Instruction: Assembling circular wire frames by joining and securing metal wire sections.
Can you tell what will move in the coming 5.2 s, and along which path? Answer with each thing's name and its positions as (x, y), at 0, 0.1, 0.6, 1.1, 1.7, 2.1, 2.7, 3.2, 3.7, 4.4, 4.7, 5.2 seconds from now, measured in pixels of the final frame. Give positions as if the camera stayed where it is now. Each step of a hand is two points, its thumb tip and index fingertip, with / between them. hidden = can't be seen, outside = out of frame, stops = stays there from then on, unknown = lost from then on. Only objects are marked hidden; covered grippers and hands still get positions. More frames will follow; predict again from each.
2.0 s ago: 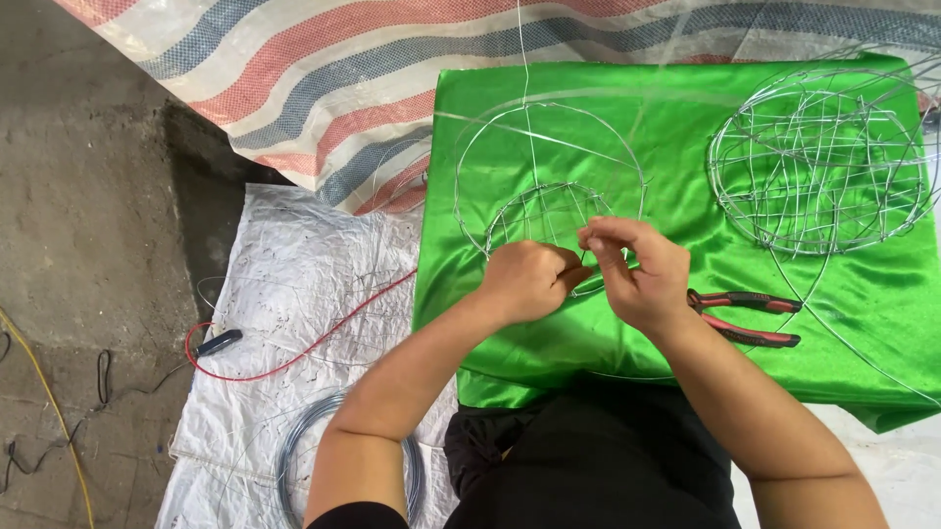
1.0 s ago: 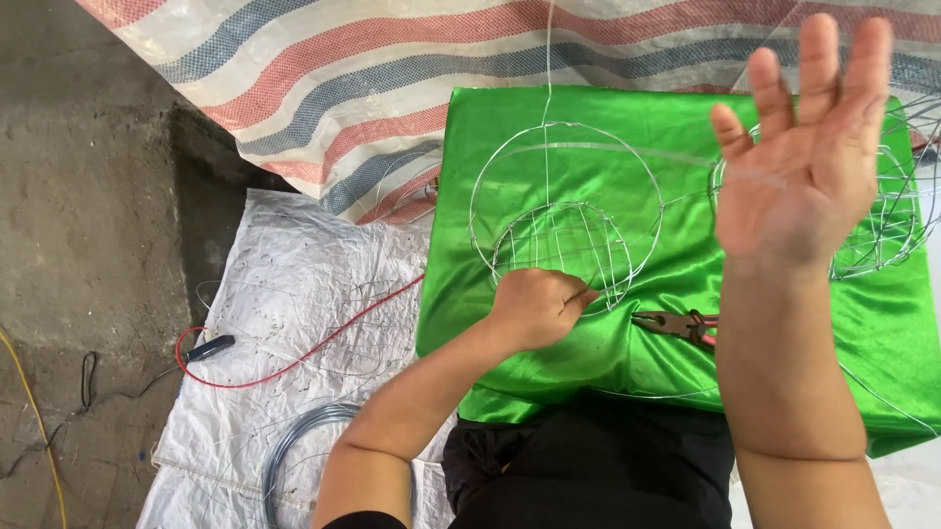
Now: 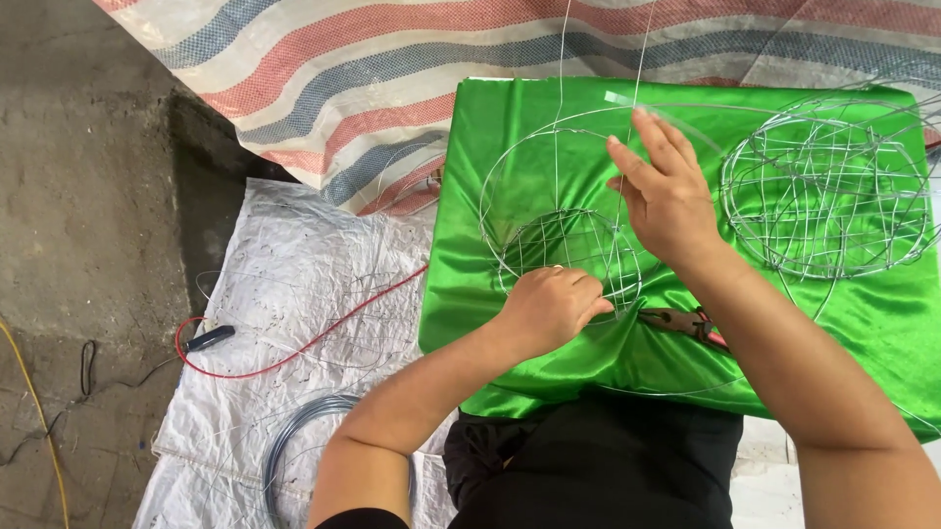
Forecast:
wire basket frame with grid base and outer ring: (566, 232) (569, 231) (566, 224) (573, 228) (580, 222) (588, 230) (590, 234) (597, 243) stops
left hand: (610, 305)/(583, 303) (614, 308)/(587, 306) (610, 313)/(586, 313) (612, 294)/(588, 286) (605, 284)/(583, 285) (623, 298)/(592, 282) (607, 281)/(581, 285) (620, 298)/(614, 284) (627, 289)/(621, 277) (630, 322)/(626, 326) (644, 320)/(620, 328) (643, 312)/(612, 336)
right hand: (611, 174)/(608, 140) (597, 180)/(601, 147) (573, 241)/(578, 233) (588, 241)/(610, 245) (612, 250)/(604, 221) (620, 311)/(608, 307) (708, 416)/(655, 381) (669, 341)/(644, 320) (617, 331)/(605, 333) (625, 280)/(635, 288) (639, 263)/(621, 273) (657, 293)/(643, 239)

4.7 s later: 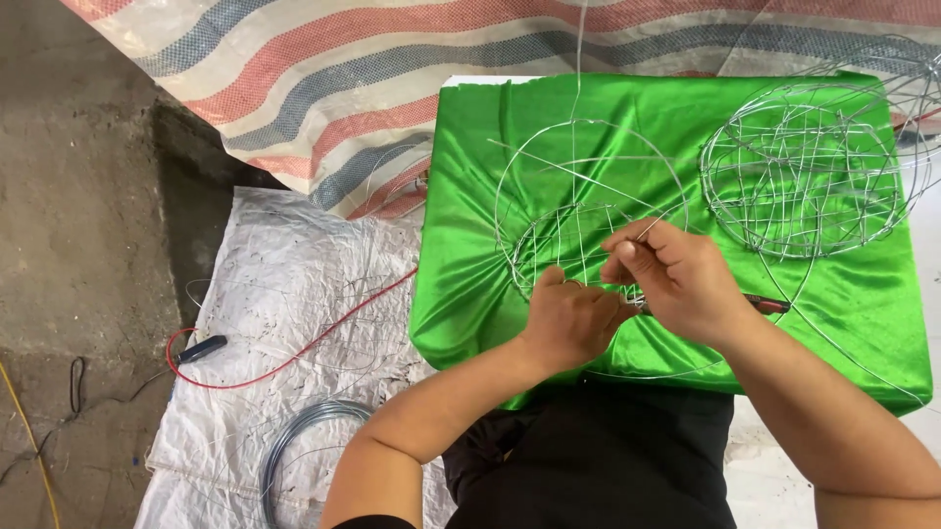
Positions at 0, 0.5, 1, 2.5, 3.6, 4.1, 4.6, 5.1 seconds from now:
wire basket frame with grid base and outer ring: (584, 223) (581, 226) (571, 235) (552, 206) (549, 215) (562, 209) (566, 220) (570, 217)
left hand: (629, 302)/(607, 312) (629, 294)/(599, 320) (576, 303)/(581, 287) (434, 221)/(486, 230) (425, 202)/(456, 222) (433, 196)/(461, 225) (419, 192)/(455, 227) (431, 196)/(459, 231)
right hand: (621, 244)/(604, 255) (639, 273)/(624, 221) (688, 195)/(684, 166) (671, 160)/(688, 133) (682, 143)/(668, 125) (698, 159)/(644, 185) (704, 152)/(685, 200) (710, 151)/(697, 201)

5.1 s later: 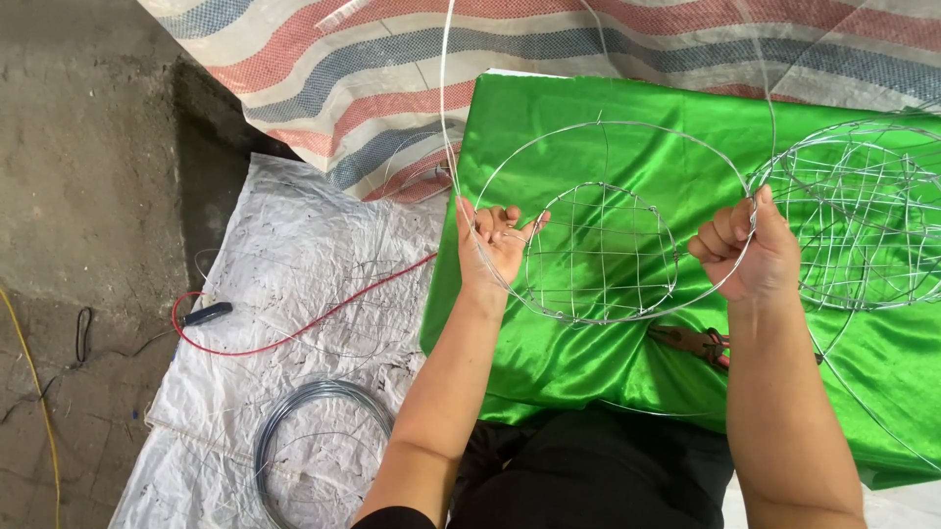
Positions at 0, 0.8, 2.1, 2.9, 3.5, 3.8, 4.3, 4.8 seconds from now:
wire basket frame with grid base and outer ring: (603, 240) (593, 232) (599, 231) (595, 232) (608, 217) (597, 201) (623, 245) (606, 238)
left hand: (457, 199)/(482, 239) (475, 186)/(489, 229) (613, 321)/(580, 325) (621, 326)/(598, 330) (633, 304)/(613, 311) (642, 285)/(610, 300) (648, 364)/(633, 356) (664, 361)/(648, 365)
right hand: (766, 189)/(743, 240) (732, 174)/(705, 221) (628, 301)/(613, 294) (678, 379)/(659, 391) (667, 383)/(640, 375) (707, 366)/(688, 343) (719, 245)/(712, 247) (683, 237)/(677, 238)

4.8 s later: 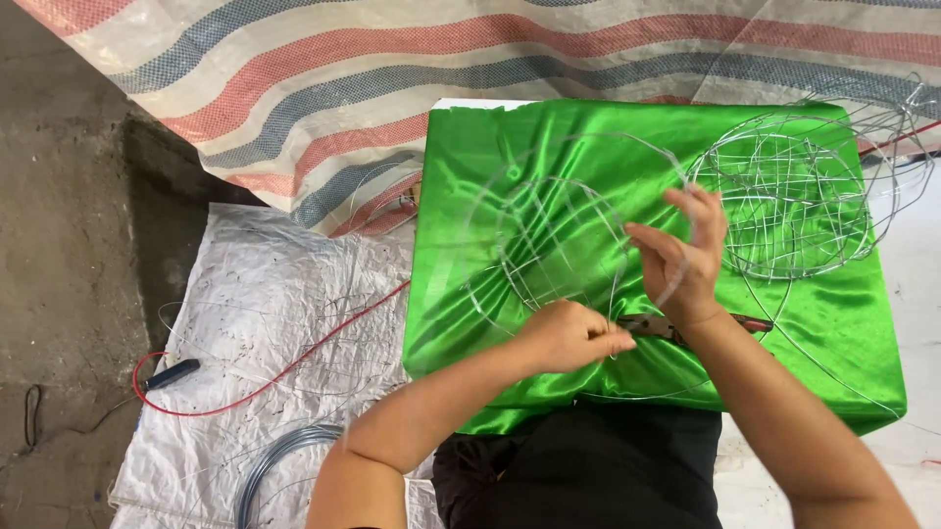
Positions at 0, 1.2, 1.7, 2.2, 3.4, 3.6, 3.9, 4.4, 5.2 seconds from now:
wire basket frame with grid base and outer ring: (566, 238) (519, 244) (512, 248) (501, 245) (498, 252) (501, 249) (508, 244) (543, 224) (590, 222)
left hand: (635, 342)/(622, 350) (563, 259)/(575, 256) (562, 313)/(560, 308) (556, 335)/(549, 331) (594, 321)/(600, 305) (576, 328)/(583, 296) (484, 324)/(530, 292) (542, 356)/(580, 338) (527, 264)/(503, 217)
right hand: (633, 228)/(629, 229) (622, 235)/(623, 198) (627, 225)/(626, 189) (622, 221)/(619, 188) (559, 267)/(537, 238) (546, 260)/(549, 242) (566, 258)/(571, 238) (595, 247)/(605, 219) (633, 260)/(651, 241)

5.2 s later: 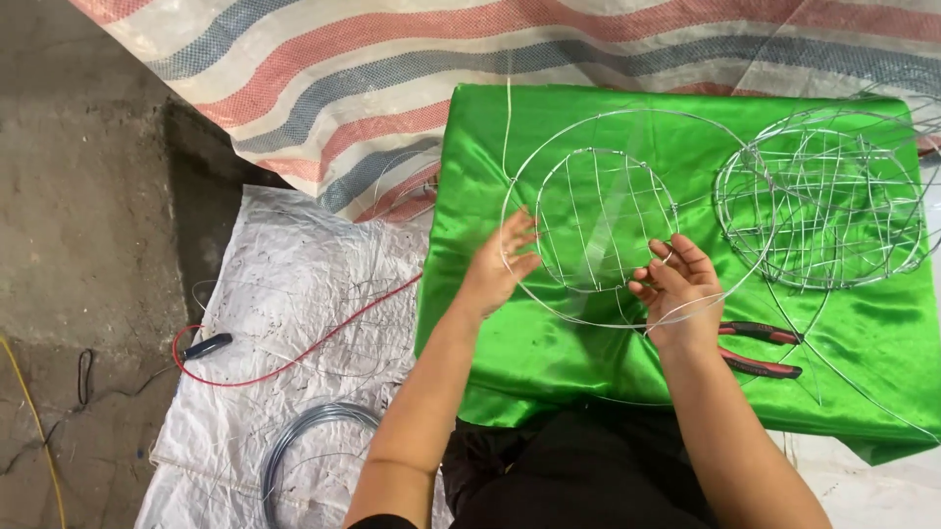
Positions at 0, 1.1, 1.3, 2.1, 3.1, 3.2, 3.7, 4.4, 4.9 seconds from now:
wire basket frame with grid base and outer ring: (610, 220) (594, 220) (600, 221) (595, 236) (585, 236) (585, 233) (568, 207) (597, 229) (597, 238)
left hand: (542, 261)/(521, 212) (517, 224)/(527, 222) (532, 241)/(528, 215) (525, 268)/(524, 249) (497, 260)/(503, 244) (496, 254)/(511, 241) (501, 211)/(514, 207) (515, 237)/(529, 233) (520, 256)/(529, 253)
right hand: (654, 262)/(675, 243) (659, 204)/(635, 215) (668, 209)/(649, 216) (656, 225)/(641, 229) (652, 229)/(630, 230) (655, 229)/(632, 229) (687, 199)/(645, 198) (548, 305)/(557, 298) (551, 325)/(567, 294)

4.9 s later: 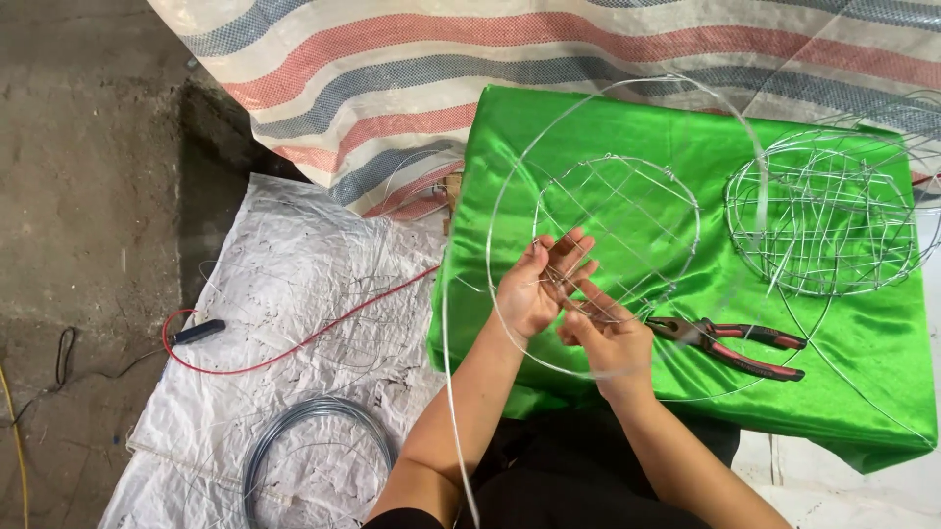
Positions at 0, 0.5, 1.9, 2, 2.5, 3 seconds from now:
wire basket frame with grid base and outer ring: (617, 232) (596, 229) (580, 225) (582, 218) (588, 233) (597, 216)
left hand: (541, 245)/(551, 243) (535, 245)/(542, 242) (561, 273)/(497, 216) (617, 294)/(608, 258) (626, 332)/(632, 329) (643, 272)/(645, 257)
right hand: (567, 313)/(584, 285) (722, 340)/(710, 316) (634, 272)/(623, 266) (622, 269)/(614, 272) (656, 264)/(650, 266) (694, 279)/(695, 258)

